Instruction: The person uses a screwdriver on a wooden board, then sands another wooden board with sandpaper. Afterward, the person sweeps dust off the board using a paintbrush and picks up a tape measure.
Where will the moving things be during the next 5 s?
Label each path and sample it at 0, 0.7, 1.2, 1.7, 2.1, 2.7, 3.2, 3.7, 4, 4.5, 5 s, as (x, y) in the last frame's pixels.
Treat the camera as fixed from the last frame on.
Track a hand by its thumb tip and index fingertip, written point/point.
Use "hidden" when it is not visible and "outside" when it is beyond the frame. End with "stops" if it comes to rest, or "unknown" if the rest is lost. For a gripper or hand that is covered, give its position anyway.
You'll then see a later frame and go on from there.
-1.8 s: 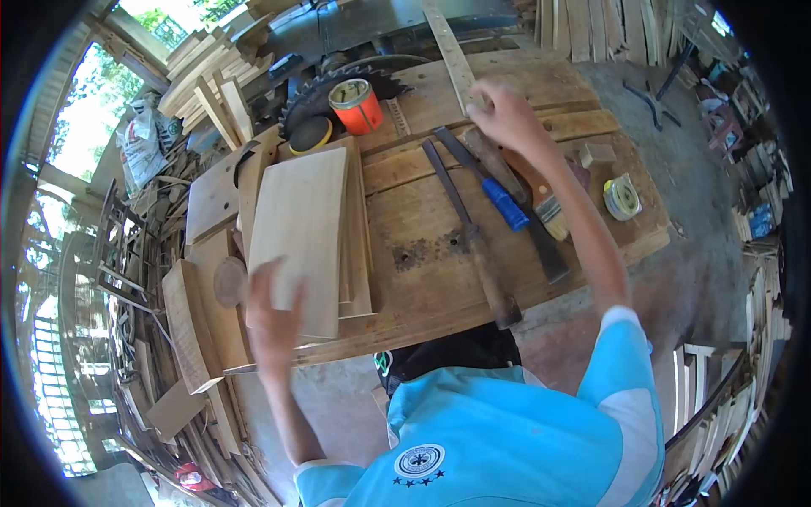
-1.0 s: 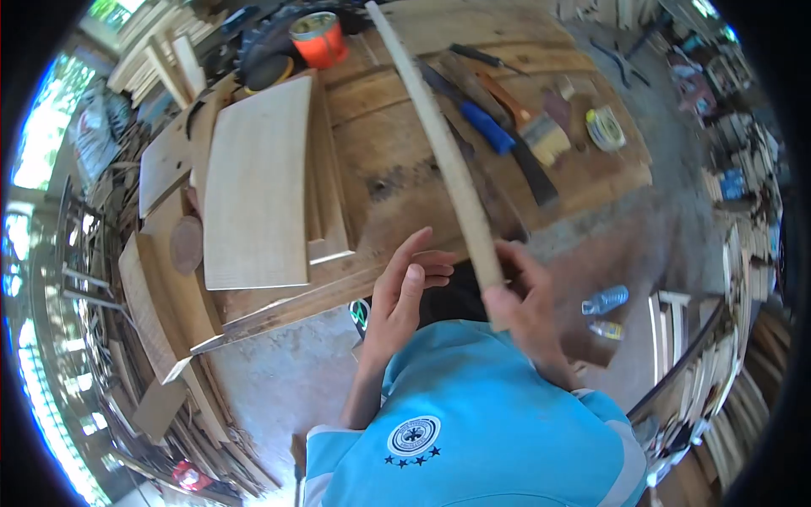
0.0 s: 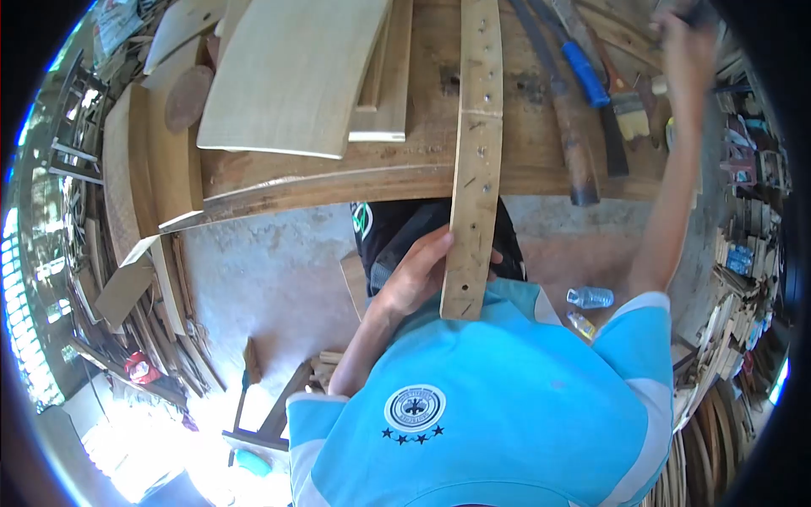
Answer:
long narrow wooden strip with holes: (482, 120) (486, 108) (485, 105) (486, 106) (485, 103) (488, 102) stops
dark-handled screwdriver: (694, 15) (546, 226) (537, 221) (510, 218) (509, 206) (518, 190) (521, 232) (514, 194) (530, 184) (523, 193) (503, 214)
left hand: (451, 229)/(489, 231) (456, 224)/(480, 205) (453, 229)/(484, 199) (458, 229)/(480, 195) (456, 227)/(480, 201) (450, 229)/(480, 211) (449, 224)/(429, 180) (515, 213)/(517, 184) (514, 189)/(502, 162) (512, 223)/(528, 185) (510, 242)/(535, 203)
right hand: (667, 16)/(664, 16) (638, 254)/(548, 228) (615, 241)/(548, 211) (602, 267)/(533, 248) (521, 221)/(504, 214) (510, 241)/(512, 164) (489, 250)/(495, 192) (493, 231)/(508, 144) (476, 212)/(536, 139) (501, 229)/(530, 161) (507, 241)/(525, 202)

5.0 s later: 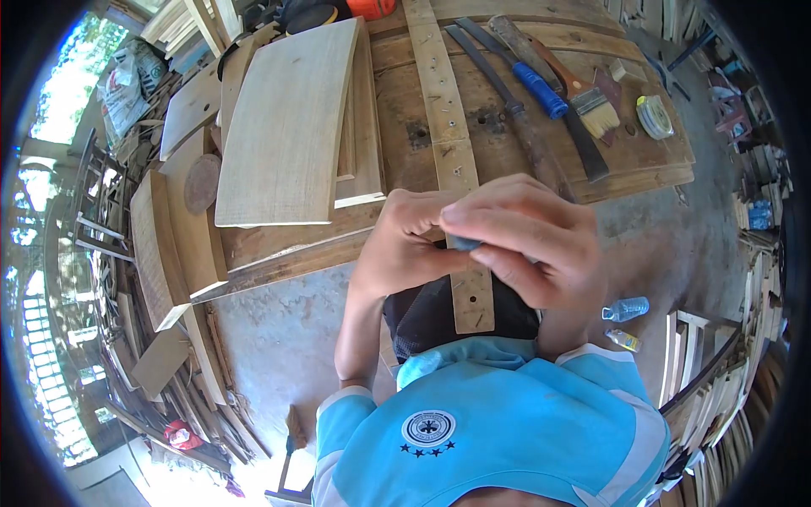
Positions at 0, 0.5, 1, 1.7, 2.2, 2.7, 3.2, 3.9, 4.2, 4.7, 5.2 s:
dark-handled screwdriver: (465, 241) (474, 238) (481, 219) (489, 228) (487, 220) (511, 204) (504, 165) (480, 157) (483, 176) (485, 170) (462, 196)
left hand: (482, 266)/(494, 224) (473, 278)/(494, 230) (467, 262)/(479, 219) (465, 255)/(466, 232) (466, 251)/(465, 229) (470, 249)/(463, 231) (396, 210)/(411, 213) (456, 206)/(461, 150) (454, 202)/(467, 162) (457, 208)/(473, 166) (454, 219)/(476, 193)
right hand: (463, 262)/(451, 222) (464, 250)/(454, 204) (461, 255)/(462, 185) (472, 240)/(478, 184) (487, 212)/(488, 180) (517, 217)/(581, 157) (496, 168)/(527, 128) (471, 192)/(447, 146) (473, 185)/(462, 138) (469, 183)/(471, 131) (468, 210)/(437, 168)

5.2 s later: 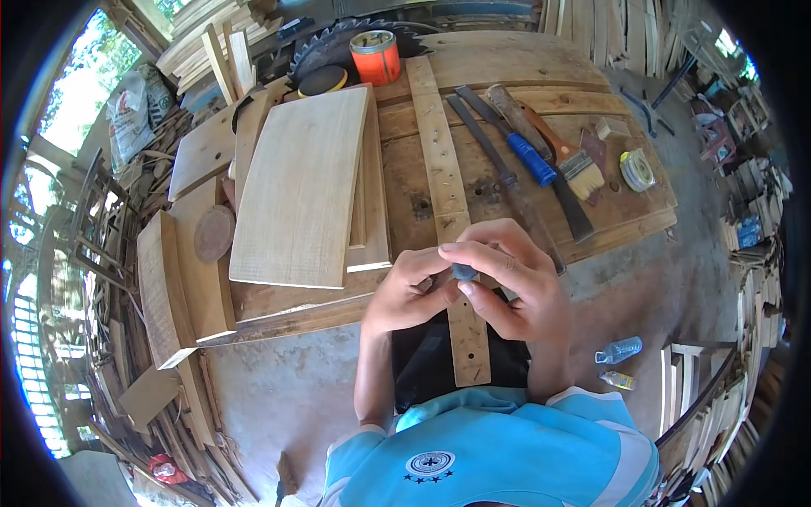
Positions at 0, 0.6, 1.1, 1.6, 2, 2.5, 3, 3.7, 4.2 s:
dark-handled screwdriver: (464, 270) (469, 264) (477, 261) (471, 261) (479, 256) (497, 253) (462, 258) (497, 235) (497, 235)
left hand: (455, 287)/(475, 264) (468, 285)/(476, 267) (469, 283)/(474, 264) (470, 270)/(467, 257) (477, 282)/(485, 269) (488, 269)/(484, 265) (486, 265)/(476, 248) (490, 270)/(489, 249) (496, 263)/(479, 250)
right hand: (470, 284)/(447, 252) (446, 274)/(457, 226) (438, 272)/(475, 217) (451, 265)/(472, 231) (459, 269)/(474, 218) (476, 247)/(508, 219) (465, 272)/(458, 244) (491, 247)/(501, 214) (485, 257)/(504, 213)

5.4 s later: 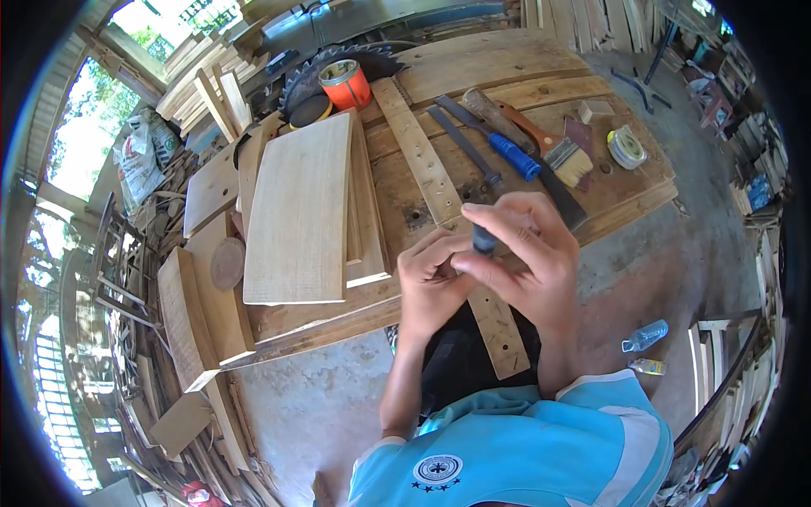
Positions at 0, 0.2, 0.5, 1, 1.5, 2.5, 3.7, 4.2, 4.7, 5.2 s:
dark-handled screwdriver: (483, 238) (479, 240) (473, 254) (467, 249) (469, 237) (511, 237) (465, 219) (462, 214) (452, 207) (444, 209)
left hand: (481, 260)/(479, 237) (489, 247)/(473, 221) (482, 257)/(471, 244) (482, 252)/(463, 240) (495, 253)/(479, 233) (492, 263)/(478, 261) (432, 259)/(438, 254) (457, 236)/(459, 219) (457, 216)/(445, 229) (459, 213)/(440, 220)
right hand: (483, 242)/(475, 203) (476, 254)/(471, 210) (470, 253)/(453, 212) (454, 249)/(436, 220) (461, 258)/(444, 221) (516, 229)/(502, 186) (468, 206)/(445, 179) (436, 220)/(424, 188) (435, 215)/(453, 173) (430, 223)/(427, 188)

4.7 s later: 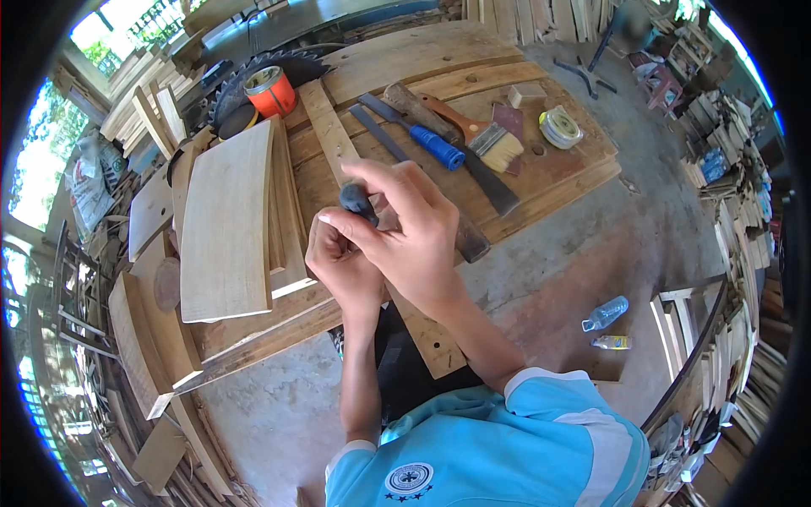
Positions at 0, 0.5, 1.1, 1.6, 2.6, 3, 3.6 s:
dark-handled screwdriver: (357, 203) (351, 207) (355, 199) (356, 205) (368, 204) (374, 206) (366, 198)
left hand: (370, 212)/(359, 227) (373, 210)/(354, 219) (380, 227)/(369, 208) (384, 231)/(375, 207) (391, 217)/(362, 210) (388, 250)/(379, 231) (390, 248)/(378, 237)
right hand: (335, 213)/(345, 167) (331, 222)/(321, 186) (339, 219)/(322, 182) (347, 214)/(324, 188) (351, 203)/(322, 170) (350, 190)/(338, 160) (368, 175)/(351, 147)

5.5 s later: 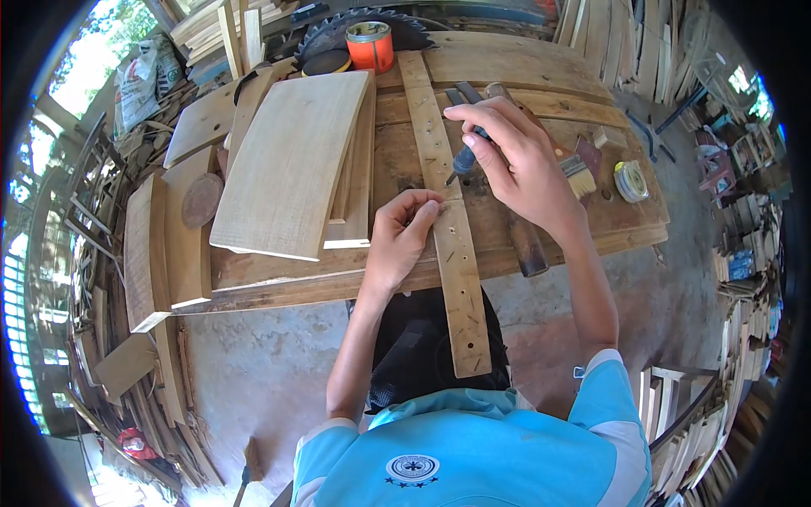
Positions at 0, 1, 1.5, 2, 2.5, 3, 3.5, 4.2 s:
dark-handled screwdriver: (466, 155) (463, 122) (450, 126) (467, 120) (461, 131) (466, 130) (471, 131) (462, 124)
left hand: (437, 205)/(444, 203) (469, 159)/(449, 159) (465, 148)/(436, 152) (462, 139)/(450, 126) (452, 153)/(446, 140) (454, 188)/(446, 176) (450, 191)/(443, 182) (449, 191)/(441, 183)
right hand: (472, 137)/(454, 112) (436, 110)/(465, 83) (445, 115)/(434, 92) (445, 119)/(442, 96) (460, 114)/(450, 82) (474, 119)/(454, 99) (449, 127)/(450, 99) (446, 114)/(453, 79)

